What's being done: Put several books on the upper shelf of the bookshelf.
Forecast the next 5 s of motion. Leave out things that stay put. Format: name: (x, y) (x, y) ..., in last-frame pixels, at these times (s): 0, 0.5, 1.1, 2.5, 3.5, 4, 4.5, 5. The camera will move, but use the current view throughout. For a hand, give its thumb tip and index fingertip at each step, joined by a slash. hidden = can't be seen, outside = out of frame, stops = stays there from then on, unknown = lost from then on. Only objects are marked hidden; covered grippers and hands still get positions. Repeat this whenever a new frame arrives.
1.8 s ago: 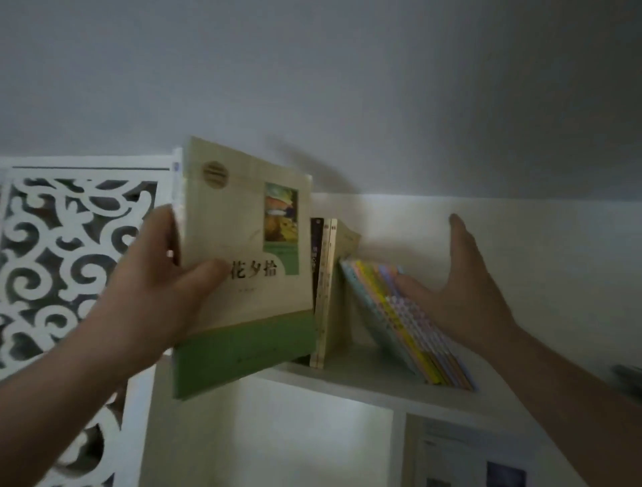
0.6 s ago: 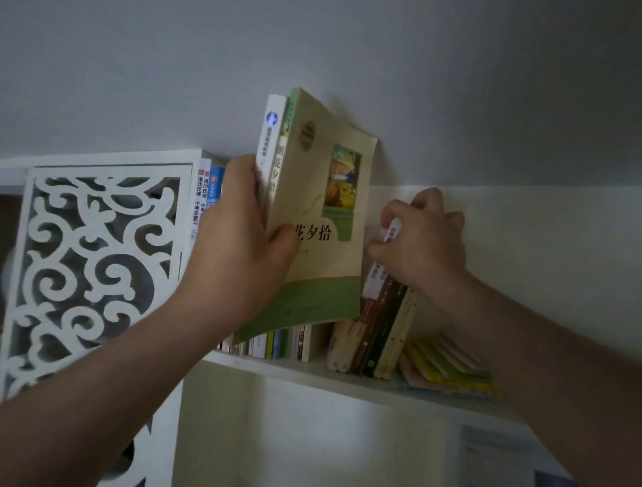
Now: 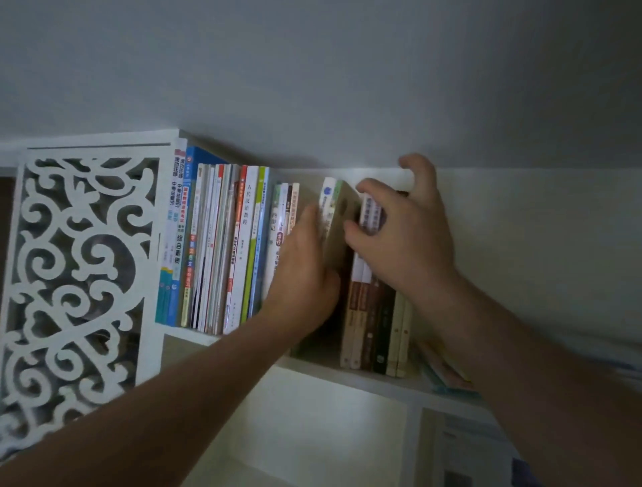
cream-and-green book paired with a white book: (329, 251) (296, 264) (302, 262) stops
bunch of thin colorful booklets: (446, 367) (446, 367) (446, 367) (550, 364) (502, 373) (535, 365) (400, 297) (389, 311)
bunch of brown, black and cream books: (379, 291) (335, 275) (341, 264) stops
left hand: (336, 256)/(332, 212) (309, 297)/(304, 233) (456, 346)/(480, 303) (458, 374)/(477, 304) (476, 349)/(462, 340) (456, 359)/(494, 288) (405, 254)/(441, 227) (426, 261)/(411, 247)
right hand: (346, 223)/(363, 179) (307, 244)/(349, 205) (551, 269)/(563, 268) outside (538, 340)/(541, 351) outside/(605, 338) (374, 345)/(408, 294) (377, 319)/(407, 271)

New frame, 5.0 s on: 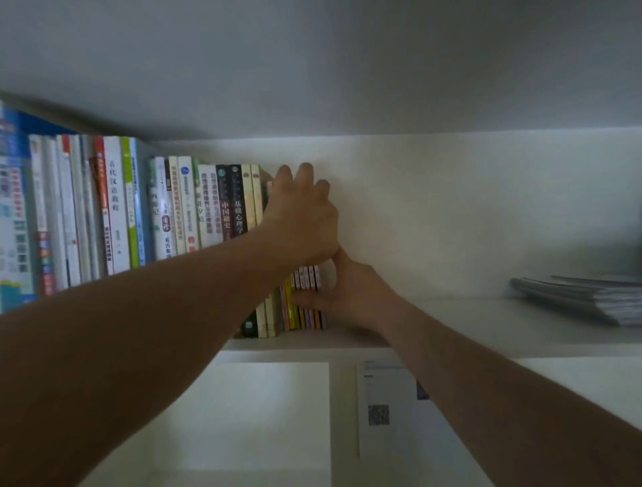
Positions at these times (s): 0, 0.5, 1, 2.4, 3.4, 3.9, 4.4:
bunch of thin colorful booklets: (303, 281) (280, 240) hidden hidden hidden hidden hidden
left hand: (331, 228)/(317, 216) (326, 328)/(324, 313) outside outside outside outside outside
right hand: (291, 291)/(315, 240) (353, 329)/(372, 345) outside outside outside outside outside

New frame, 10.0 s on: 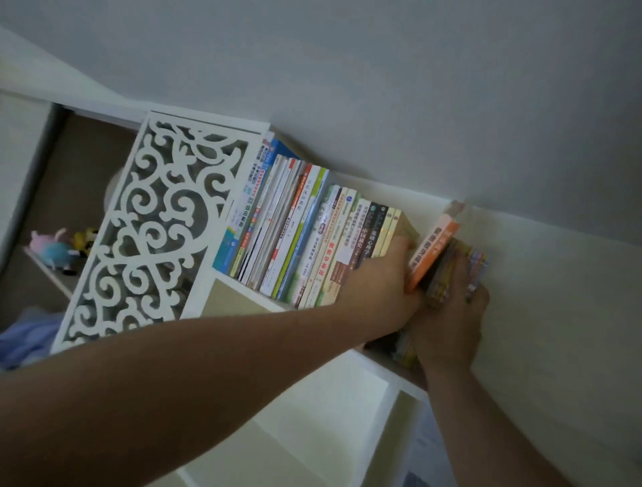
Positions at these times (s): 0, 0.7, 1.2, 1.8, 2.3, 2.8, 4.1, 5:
bunch of thin colorful booklets: (451, 286) (356, 312) (356, 312) (451, 359) (419, 285) (389, 269) hidden hidden
bunch of brown, black and cream books: (366, 249) (340, 272) (370, 281) (428, 305) (384, 278) (367, 265) hidden hidden
orange-and-black book paired with a peach book: (421, 266) (228, 172) (296, 197) (368, 256) (351, 258) (336, 282) hidden hidden
left hand: (419, 286)/(414, 252) (214, 166)/(207, 132) (287, 196)/(281, 166) (366, 252)/(359, 217) (352, 275)/(353, 234) (374, 237)/(378, 193) outside unknown
right hand: (416, 288)/(462, 251) (321, 230)/(385, 192) (354, 239)/(409, 198) (408, 262)/(457, 215) (371, 309)/(461, 256) (344, 283)/(436, 252) outside unknown

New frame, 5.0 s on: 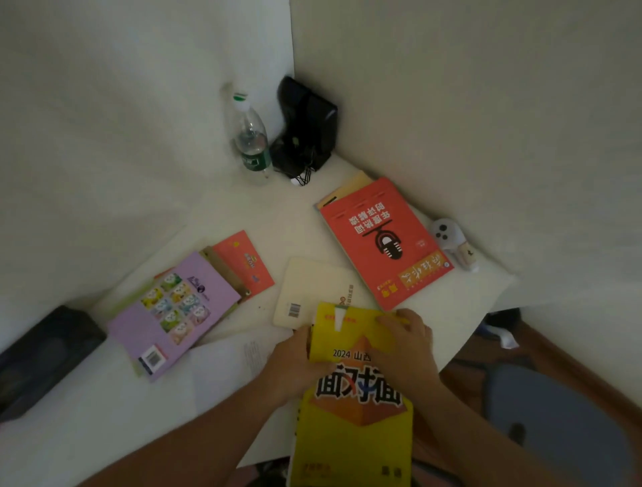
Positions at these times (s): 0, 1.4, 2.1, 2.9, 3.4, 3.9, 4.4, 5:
yellow 2024 workbook: (356, 397) outside hidden hidden hidden hidden hidden hidden
left hand: (336, 363)/(323, 335) outside unknown
right hand: (366, 343)/(379, 319) outside unknown

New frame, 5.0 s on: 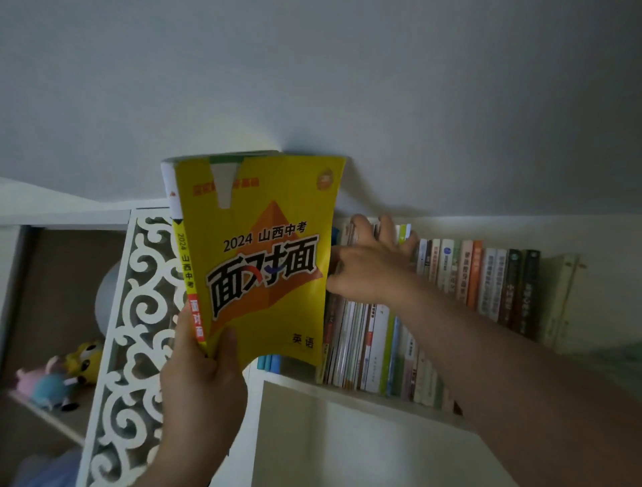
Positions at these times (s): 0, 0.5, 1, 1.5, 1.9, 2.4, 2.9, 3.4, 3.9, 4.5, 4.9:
yellow 2024 workbook: (259, 263) (243, 278) (229, 269) (254, 267) (310, 284) (306, 287) (305, 289) (310, 279) (307, 284) stops
blue-and-gray exam book: (276, 363) (276, 363) (276, 363) (276, 363) (276, 363) (276, 363) (276, 363) (276, 363) (276, 363) (251, 281) (257, 281)
bunch of thin, mostly white workbooks: (363, 311) (373, 321) (369, 320) (378, 323) (367, 317) (358, 310) (344, 308) (364, 311) (355, 305) stops
left hand: (228, 331)/(216, 296) (230, 337)/(209, 295) (204, 313)/(204, 265) (206, 309)/(207, 264) (301, 317)/(307, 269) (304, 308)/(297, 265) (289, 314)/(289, 277) (288, 322)/(287, 281) (266, 242)/(291, 207) (292, 243)/(275, 200) (292, 248)/(277, 193)
right hand: (327, 281)/(327, 268) (330, 295)/(325, 262) (325, 312)/(322, 249) (304, 300)/(323, 263) (313, 293)/(322, 254) (311, 271)/(330, 220) (305, 273)/(326, 231) (324, 273)/(335, 249) (320, 275)/(334, 247) (310, 278)/(331, 243) (299, 284)/(335, 248)

